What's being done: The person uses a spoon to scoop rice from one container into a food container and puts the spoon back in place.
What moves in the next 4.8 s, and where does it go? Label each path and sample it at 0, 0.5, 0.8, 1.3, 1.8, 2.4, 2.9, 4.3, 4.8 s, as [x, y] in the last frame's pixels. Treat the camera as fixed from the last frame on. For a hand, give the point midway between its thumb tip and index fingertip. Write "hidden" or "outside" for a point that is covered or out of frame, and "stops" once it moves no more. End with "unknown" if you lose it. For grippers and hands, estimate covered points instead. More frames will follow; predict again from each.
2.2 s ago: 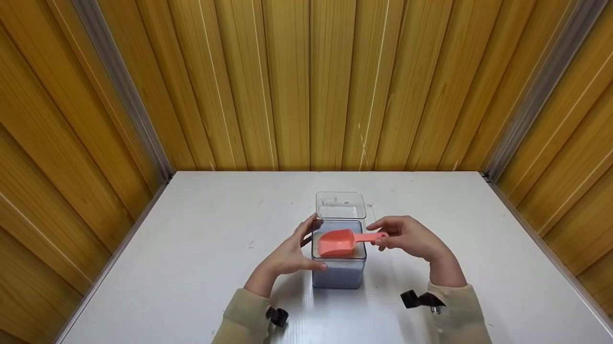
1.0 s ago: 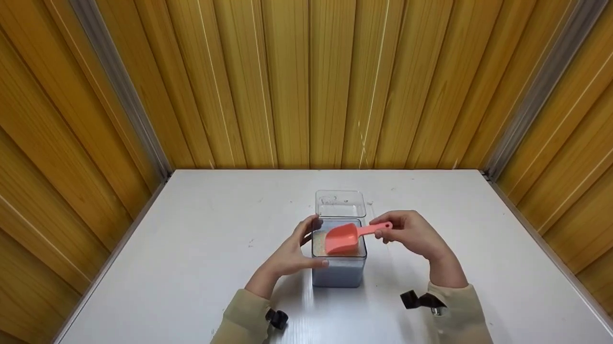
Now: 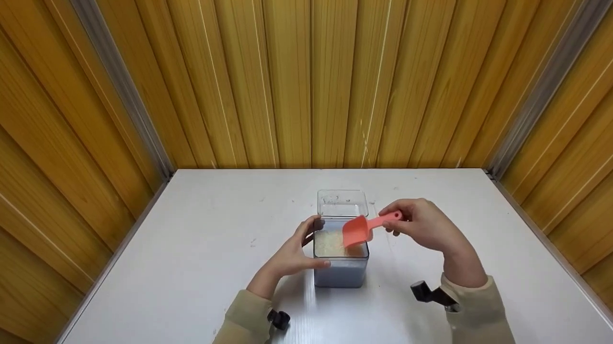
pink plastic scoop: [363, 228] [361, 234] [357, 236] [354, 238] [349, 240] [348, 240] [350, 239] [356, 233] [361, 222]
right hand: [389, 225] [382, 228] [378, 232] [375, 236] [371, 239] [371, 239] [375, 239] [383, 236] [390, 227]

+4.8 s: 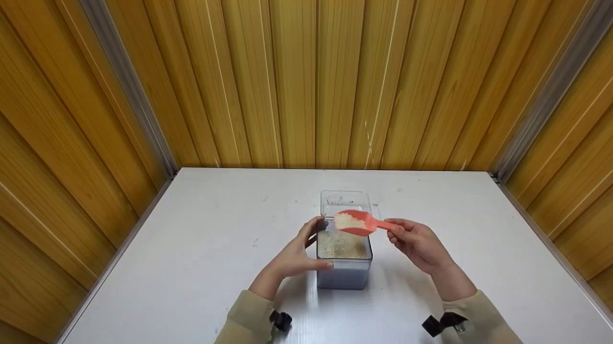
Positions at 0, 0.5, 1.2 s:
pink plastic scoop: [365, 224] [370, 199] [362, 198]
right hand: [393, 229] [398, 207] [387, 202]

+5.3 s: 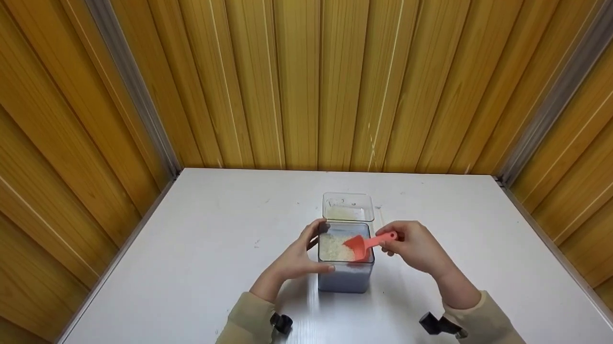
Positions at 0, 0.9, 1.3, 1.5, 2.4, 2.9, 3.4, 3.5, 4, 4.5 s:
pink plastic scoop: [363, 246] [355, 247] [354, 247] [355, 246] [360, 240] [362, 236] [371, 208] [372, 204] [377, 200] [380, 202]
right hand: [383, 244] [378, 247] [380, 245] [381, 245] [386, 245] [389, 241] [398, 217] [400, 213] [404, 207] [403, 205]

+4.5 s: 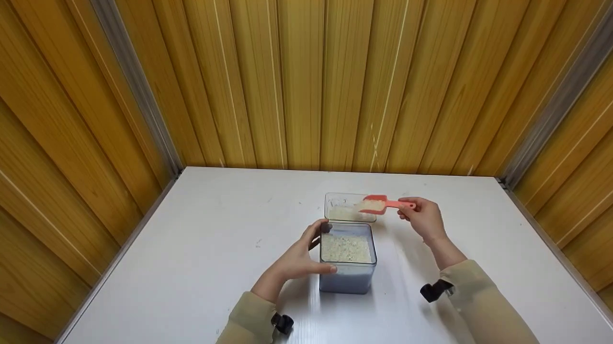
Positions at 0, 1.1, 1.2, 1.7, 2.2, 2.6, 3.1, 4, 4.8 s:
pink plastic scoop: [382, 204] [384, 201] [385, 200] [388, 202] [382, 215] [376, 231] [367, 238] [365, 245] [360, 246]
right hand: [405, 206] [407, 205] [409, 205] [417, 209] [416, 218] [404, 232] [381, 240] stops

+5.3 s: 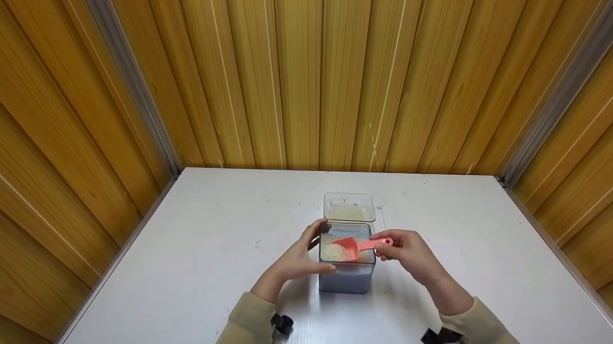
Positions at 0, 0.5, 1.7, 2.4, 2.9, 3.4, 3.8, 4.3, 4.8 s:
pink plastic scoop: [354, 247] [356, 245] [364, 233] [373, 203] [369, 200] [373, 206] [377, 207] [381, 204] [382, 201]
right hand: [378, 246] [382, 245] [391, 236] [400, 209] [397, 205] [397, 207] [399, 205] [400, 204] [407, 203]

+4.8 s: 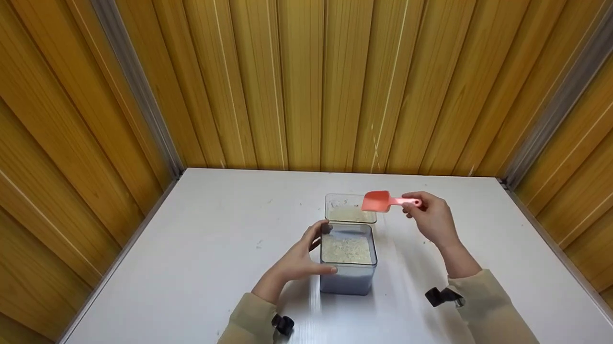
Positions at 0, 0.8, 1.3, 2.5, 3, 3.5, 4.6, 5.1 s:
pink plastic scoop: [384, 202] [378, 225] [370, 238] [353, 247] [350, 249] [352, 248] [359, 243] [362, 240]
right hand: [409, 204] [408, 225] [394, 237] [373, 246] [371, 247] [375, 245] [384, 245] [390, 242]

